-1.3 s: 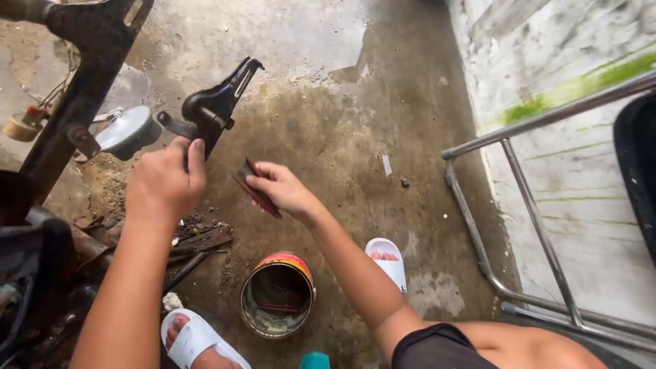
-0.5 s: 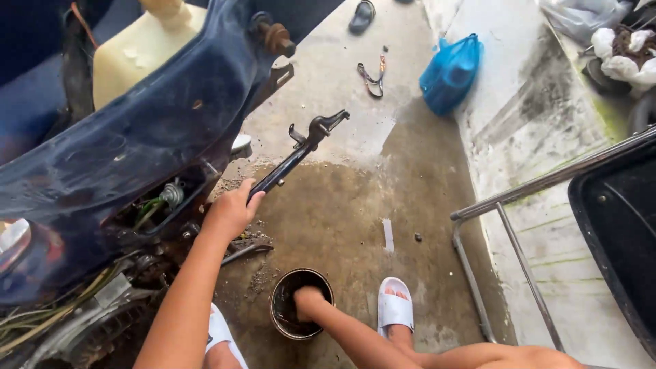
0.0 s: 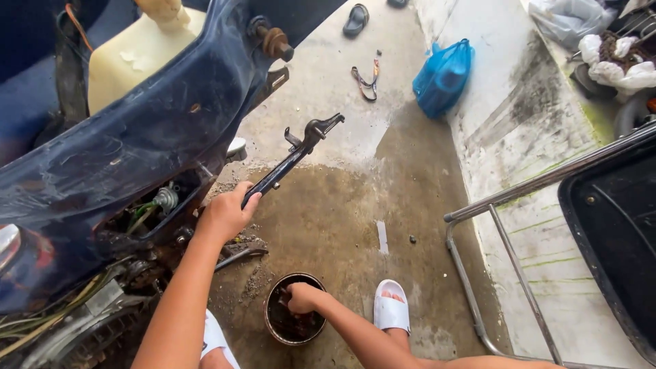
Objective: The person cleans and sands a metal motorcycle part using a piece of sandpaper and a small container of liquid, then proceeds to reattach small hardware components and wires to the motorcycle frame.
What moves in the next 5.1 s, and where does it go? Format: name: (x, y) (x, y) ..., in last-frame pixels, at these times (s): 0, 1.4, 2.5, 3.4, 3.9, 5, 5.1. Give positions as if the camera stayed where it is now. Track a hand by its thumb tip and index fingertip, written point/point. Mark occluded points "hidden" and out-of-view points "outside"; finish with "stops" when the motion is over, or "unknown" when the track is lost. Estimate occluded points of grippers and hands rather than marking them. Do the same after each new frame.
folded reddish-brown sandpaper: (285, 298) (329, 205) (329, 202) (331, 200) (319, 150) (325, 145) (340, 129)
left hand: (257, 195)/(250, 189) (312, 220)/(319, 205) (329, 209)/(324, 194) (322, 197)/(311, 180) (306, 173)/(280, 137) (306, 171)/(278, 151) (302, 174)/(275, 156)
right hand: (285, 303)/(288, 300) (334, 200)/(327, 191) (325, 200)/(330, 205) (333, 191)/(334, 190) (325, 138)/(321, 146) (325, 130)/(322, 142) (340, 116)/(334, 127)

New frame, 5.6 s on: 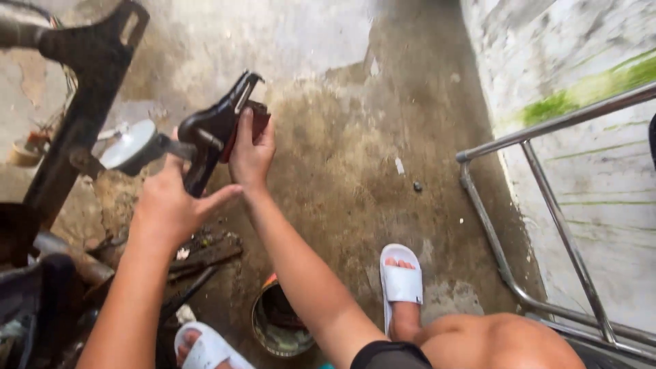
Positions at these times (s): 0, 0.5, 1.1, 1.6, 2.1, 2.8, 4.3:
folded reddish-brown sandpaper: (249, 127) (258, 110) (257, 111) (272, 82) (253, 94) (244, 91) (239, 108)
left hand: (238, 191)/(180, 145) (235, 189)/(191, 170) (238, 186)/(191, 168) (236, 189)/(191, 170) (242, 186)/(197, 164) (216, 165)/(199, 162) (216, 162)/(202, 161)
right hand: (249, 112)/(246, 114) (247, 94)/(249, 93) (248, 102)/(252, 98) (265, 65)/(272, 63) (249, 95)/(256, 80) (252, 105)/(243, 78) (242, 126)/(240, 95)

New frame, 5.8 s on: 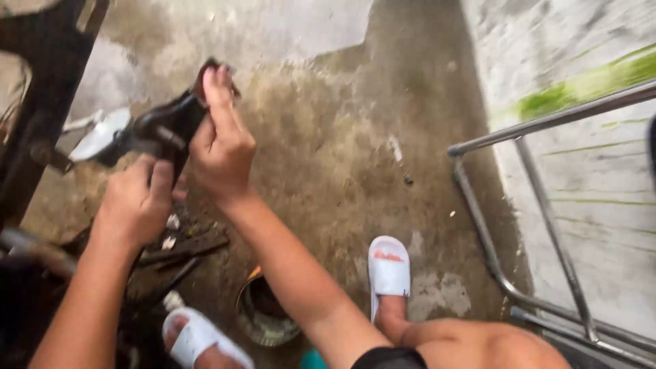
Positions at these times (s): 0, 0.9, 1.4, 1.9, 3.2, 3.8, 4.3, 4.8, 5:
folded reddish-brown sandpaper: (212, 82) (216, 80) (219, 84) (215, 80) (182, 146) (156, 205) (192, 144) (245, 229) (277, 279)
left hand: (167, 162)/(173, 180) (179, 164)/(174, 176) (176, 160)/(173, 181) (176, 163)/(171, 183) (94, 175)/(138, 162) (143, 272)/(119, 233) (152, 255)/(130, 230) (140, 249)/(129, 222) (123, 245)/(131, 219)
right hand: (217, 112)/(207, 76) (219, 112)/(215, 82) (222, 111)/(219, 80) (217, 107)/(212, 79) (183, 174)/(160, 152) (161, 222)/(138, 211) (202, 168)/(191, 145) (259, 216)/(244, 218) (268, 263)/(268, 269)

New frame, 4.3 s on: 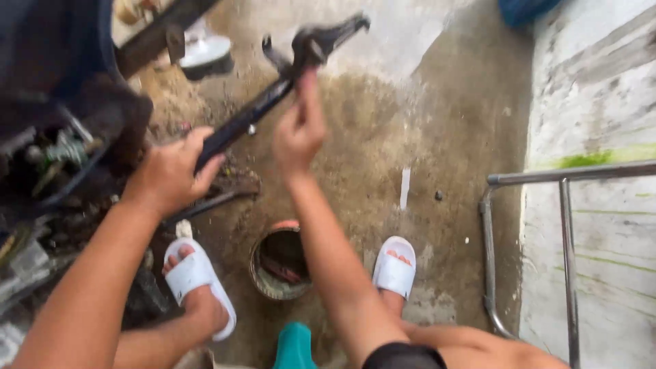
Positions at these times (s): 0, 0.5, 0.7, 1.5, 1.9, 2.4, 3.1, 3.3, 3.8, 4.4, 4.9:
folded reddish-brown sandpaper: (306, 74) (300, 175) (303, 236) (275, 260) (224, 175) (240, 141) (237, 133) (232, 134) (206, 148) (231, 129) (204, 162)
left hand: (219, 162)/(210, 133) (218, 150)/(213, 124) (210, 139)/(217, 123) (179, 150)/(202, 128) (193, 145)/(209, 119) (178, 140)/(191, 100) (167, 143)/(170, 101) (169, 141)/(172, 95) (157, 136)/(165, 88) (165, 133)/(187, 99) (172, 130)/(192, 99)
right hand: (302, 99)/(306, 74) (317, 168)/(304, 164) (301, 217)/(297, 224) (274, 265)/(289, 262) (228, 179)/(221, 175) (232, 145)/(231, 155) (236, 130)/(242, 164) (229, 136)/(230, 154) (201, 145)/(208, 184) (226, 120)/(223, 145) (191, 162)/(198, 197)

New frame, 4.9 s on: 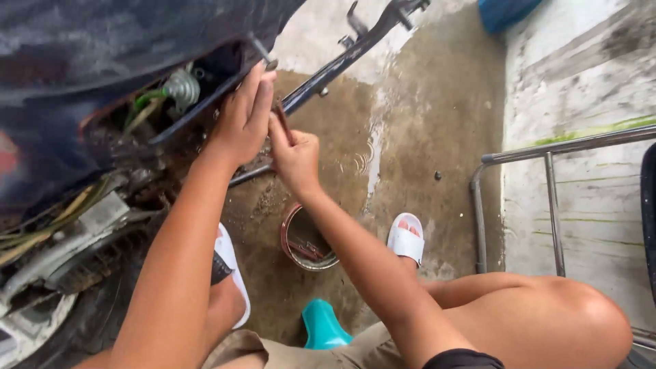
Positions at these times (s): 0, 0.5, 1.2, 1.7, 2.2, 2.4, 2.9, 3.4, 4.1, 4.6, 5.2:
folded reddish-brown sandpaper: (283, 121) (305, 93) (305, 108) (337, 102) (317, 94) (320, 98) (343, 86) (354, 98) (322, 98) (330, 93) (324, 98)
left hand: (267, 84)/(266, 62) (270, 82)/(263, 50) (272, 88)/(257, 46) (278, 94)/(261, 64) (286, 98)/(266, 67) (288, 100)/(268, 69) (293, 101)/(270, 70) (296, 103)/(265, 59) (299, 104)/(292, 81) (296, 103)/(290, 91) (294, 115)/(290, 92)
right hand: (270, 120)/(274, 155) (302, 85)/(288, 138) (306, 99)/(303, 120) (344, 104)/(343, 98) (329, 95)/(320, 88) (324, 89)/(318, 87) (348, 84)/(342, 76) (359, 98)/(350, 93) (327, 98)/(324, 87) (336, 96)/(332, 85) (328, 100)/(321, 91)

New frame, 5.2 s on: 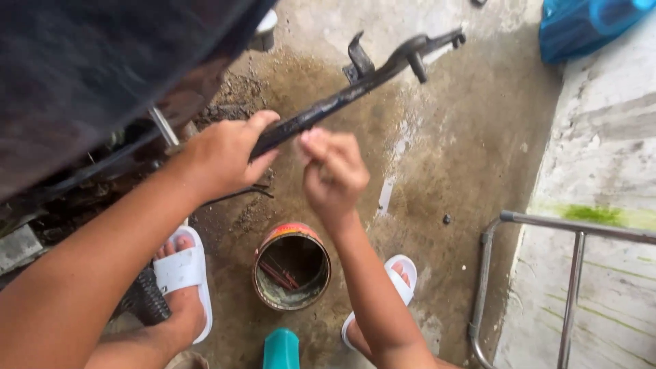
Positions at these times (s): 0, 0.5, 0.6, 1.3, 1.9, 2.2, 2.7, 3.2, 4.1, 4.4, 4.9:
folded reddish-brown sandpaper: (304, 144) (343, 136) (341, 130) (295, 151) (340, 139) (316, 123) (304, 125) (315, 127) (322, 131) (317, 130) (321, 137)
right hand: (310, 145)/(299, 136) (352, 134)/(349, 125) (344, 132)/(340, 123) (294, 147)/(294, 144) (346, 134)/(343, 119) (311, 124)/(317, 124) (293, 134)/(292, 93) (307, 137)/(295, 108) (309, 138)/(303, 114) (299, 141)/(297, 108) (315, 143)/(324, 135)

